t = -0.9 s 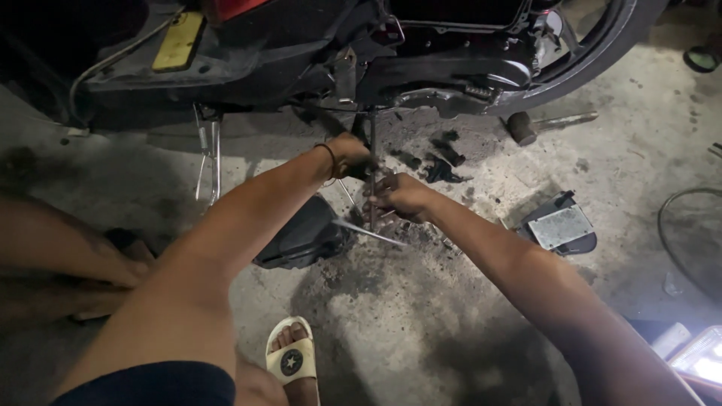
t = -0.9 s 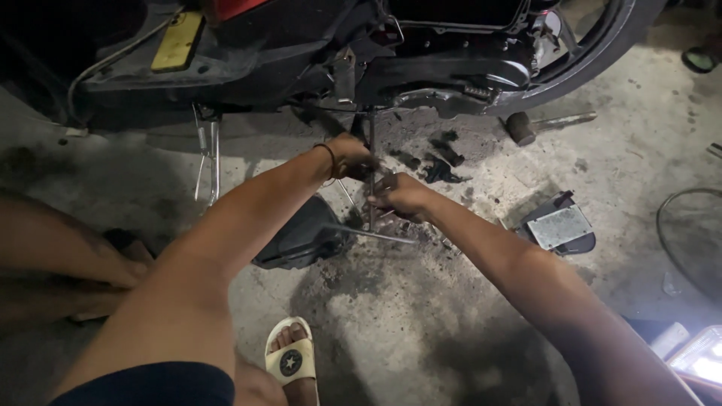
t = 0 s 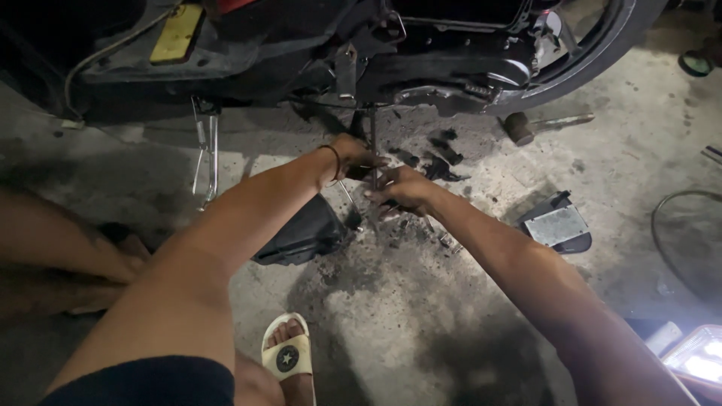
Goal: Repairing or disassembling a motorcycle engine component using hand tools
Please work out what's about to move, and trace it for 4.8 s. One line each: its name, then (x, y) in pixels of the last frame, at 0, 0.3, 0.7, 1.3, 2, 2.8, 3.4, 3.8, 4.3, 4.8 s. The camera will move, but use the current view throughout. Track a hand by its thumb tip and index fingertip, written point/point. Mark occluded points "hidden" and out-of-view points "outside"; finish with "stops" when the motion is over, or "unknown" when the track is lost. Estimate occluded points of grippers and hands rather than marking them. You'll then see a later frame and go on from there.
left hand: (381, 164)/(373, 155) (369, 155)/(366, 151) (380, 161)/(372, 150) (393, 162)/(381, 153) (373, 154)/(363, 153) (396, 163)/(378, 163) (389, 160)/(378, 163) (381, 159)/(367, 151) (390, 149)/(372, 151) (381, 158)/(369, 157)
right hand: (361, 196)/(371, 190) (362, 202)/(366, 194) (369, 198)/(377, 192) (371, 196)/(376, 189) (374, 198)/(376, 189) (369, 194)/(376, 192) (366, 198)/(373, 193) (362, 201)/(365, 191) (368, 189)/(376, 187) (379, 183)/(392, 168)

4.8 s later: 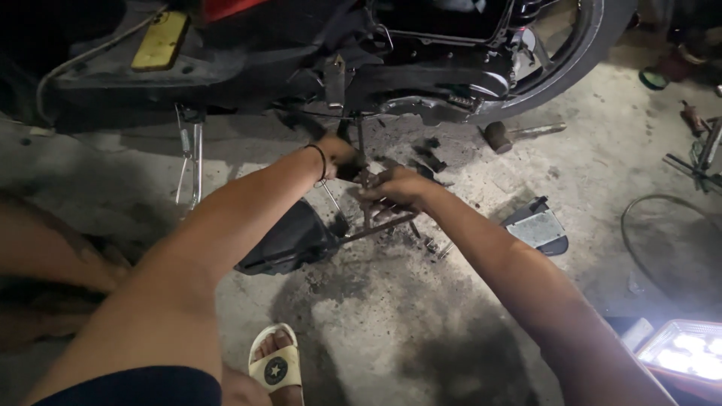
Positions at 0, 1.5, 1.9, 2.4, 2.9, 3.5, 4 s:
metal T-handle socket wrench: (364, 180) (364, 183) (376, 172) (379, 172) (375, 169) (366, 162) (365, 173)
left hand: (366, 166)/(354, 165) (374, 170)/(364, 155) (378, 159)/(372, 154) (381, 155)/(377, 154) (376, 165)/(374, 152) (369, 173)/(368, 149) (369, 182)/(374, 172)
right hand: (365, 190)/(378, 175) (362, 256)/(407, 224) (371, 234)/(383, 212) (379, 233)/(383, 211) (378, 238)/(377, 210) (375, 241)/(374, 202) (377, 231)/(387, 220)

